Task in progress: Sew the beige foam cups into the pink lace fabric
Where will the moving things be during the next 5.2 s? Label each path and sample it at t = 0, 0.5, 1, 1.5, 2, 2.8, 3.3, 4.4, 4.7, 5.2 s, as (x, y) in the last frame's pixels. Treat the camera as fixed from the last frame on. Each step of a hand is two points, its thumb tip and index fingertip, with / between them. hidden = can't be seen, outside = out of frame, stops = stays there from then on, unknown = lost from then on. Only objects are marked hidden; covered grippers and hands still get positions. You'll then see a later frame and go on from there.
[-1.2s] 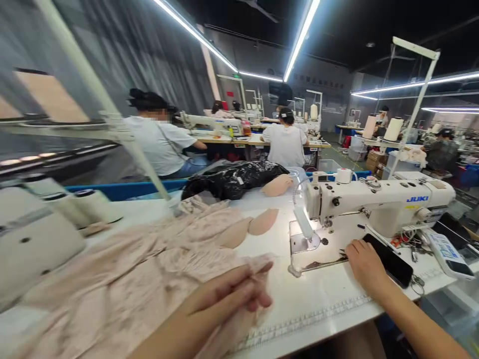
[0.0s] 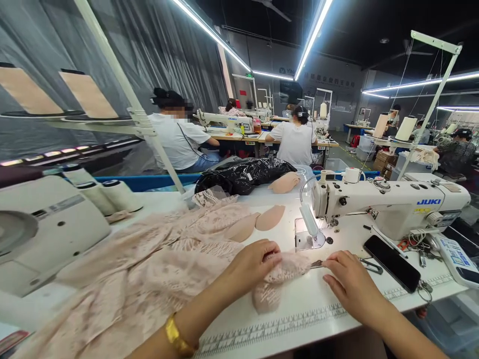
pink lace fabric piece: (277, 278) (275, 293) (273, 309) (270, 271) (264, 296) (291, 309) (257, 254) (265, 258) (268, 244) (273, 231)
beige foam cup: (242, 227) (242, 227) (242, 227) (256, 222) (268, 217) (270, 305) (274, 254) (303, 253) (309, 253) (309, 253)
right hand: (330, 273)/(323, 269) (307, 267)/(306, 272) (286, 274)/(279, 261) (290, 260)/(292, 257) (295, 256)/(292, 256) (287, 272)/(278, 266) (297, 262)/(294, 273) (323, 256)/(311, 259) (325, 256)/(315, 258) (326, 254)/(320, 257)

